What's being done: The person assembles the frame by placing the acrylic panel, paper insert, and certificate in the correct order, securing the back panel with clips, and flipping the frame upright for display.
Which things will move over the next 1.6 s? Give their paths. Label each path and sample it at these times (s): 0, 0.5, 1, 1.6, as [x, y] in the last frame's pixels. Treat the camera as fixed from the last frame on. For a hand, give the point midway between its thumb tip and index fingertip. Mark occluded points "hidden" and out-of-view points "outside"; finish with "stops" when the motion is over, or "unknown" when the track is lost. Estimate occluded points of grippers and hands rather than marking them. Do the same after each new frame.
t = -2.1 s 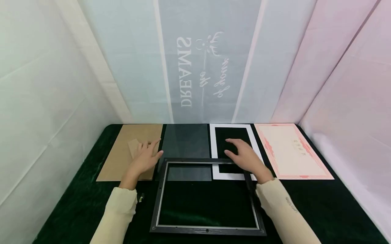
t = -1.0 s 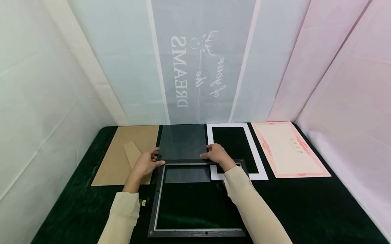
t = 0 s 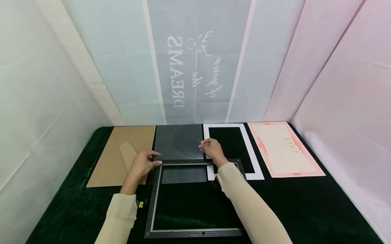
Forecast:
clear acrylic panel: [179, 151] [179, 150] [180, 144] [185, 138]
right hand: [204, 145] [204, 145] [205, 143] [211, 139]

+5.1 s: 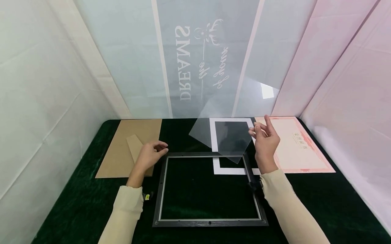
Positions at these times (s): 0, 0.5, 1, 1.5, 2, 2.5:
clear acrylic panel: [233, 120] [215, 130] [206, 141] [202, 145] [200, 147] [198, 152]
left hand: [168, 149] [171, 141] [172, 135] [172, 135] [172, 135] [169, 134]
right hand: [266, 120] [248, 124] [238, 129] [233, 133] [230, 134] [230, 136]

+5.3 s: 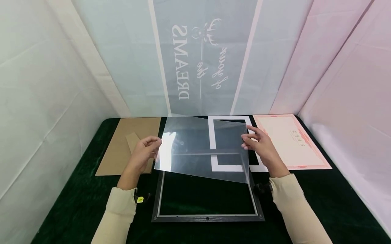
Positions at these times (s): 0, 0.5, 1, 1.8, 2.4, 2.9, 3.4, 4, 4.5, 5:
clear acrylic panel: [204, 147] [207, 150] [205, 164] [205, 181] stops
left hand: [163, 142] [167, 147] [165, 161] [165, 178] [164, 176] [166, 176] [166, 177] [166, 177] [165, 174] [166, 172]
right hand: [249, 131] [250, 135] [247, 147] [247, 159] [248, 161] [247, 163] [249, 161] [239, 153] [238, 151] [261, 146]

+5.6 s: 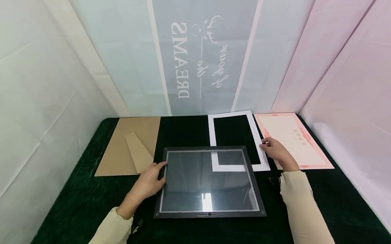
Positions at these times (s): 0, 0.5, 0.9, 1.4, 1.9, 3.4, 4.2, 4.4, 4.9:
black picture frame: [208, 180] [208, 175] [206, 171] [208, 167] stops
clear acrylic panel: [208, 180] [208, 175] [206, 171] [208, 167] stops
white paper mat border: [235, 140] [253, 135] [273, 140] [281, 135] [275, 134] [220, 146] [209, 164] stops
left hand: [167, 172] [169, 164] [168, 159] [170, 158] [170, 158] [168, 150] [164, 150] [166, 154] [166, 155]
right hand: [265, 145] [285, 139] [309, 142] [317, 140] [310, 138] [251, 135] [235, 147] [234, 148] [244, 152]

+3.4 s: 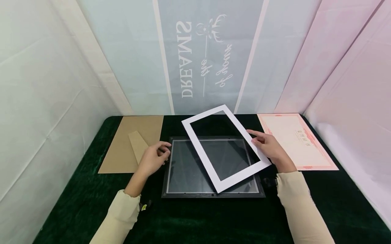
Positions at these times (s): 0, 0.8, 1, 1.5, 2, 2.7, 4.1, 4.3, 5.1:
white paper mat border: [224, 146] [212, 164] [212, 164] [211, 164] [212, 161] [214, 161] [206, 158] [206, 154] [212, 159]
right hand: [254, 135] [238, 147] [237, 148] [247, 152] [249, 156] [251, 145] [249, 137] [250, 140] [254, 150]

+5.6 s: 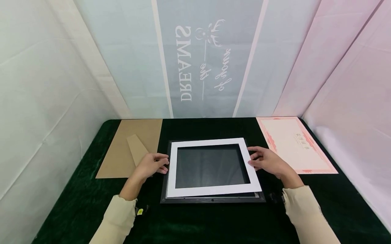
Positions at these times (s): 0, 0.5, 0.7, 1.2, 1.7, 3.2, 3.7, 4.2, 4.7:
left hand: [169, 160] [171, 159] [170, 158] [172, 164] [172, 163] [173, 164] [174, 166] [178, 170] [175, 163]
right hand: [252, 156] [251, 159] [251, 160] [250, 161] [254, 156] [258, 154] [253, 160] [259, 165] [258, 162]

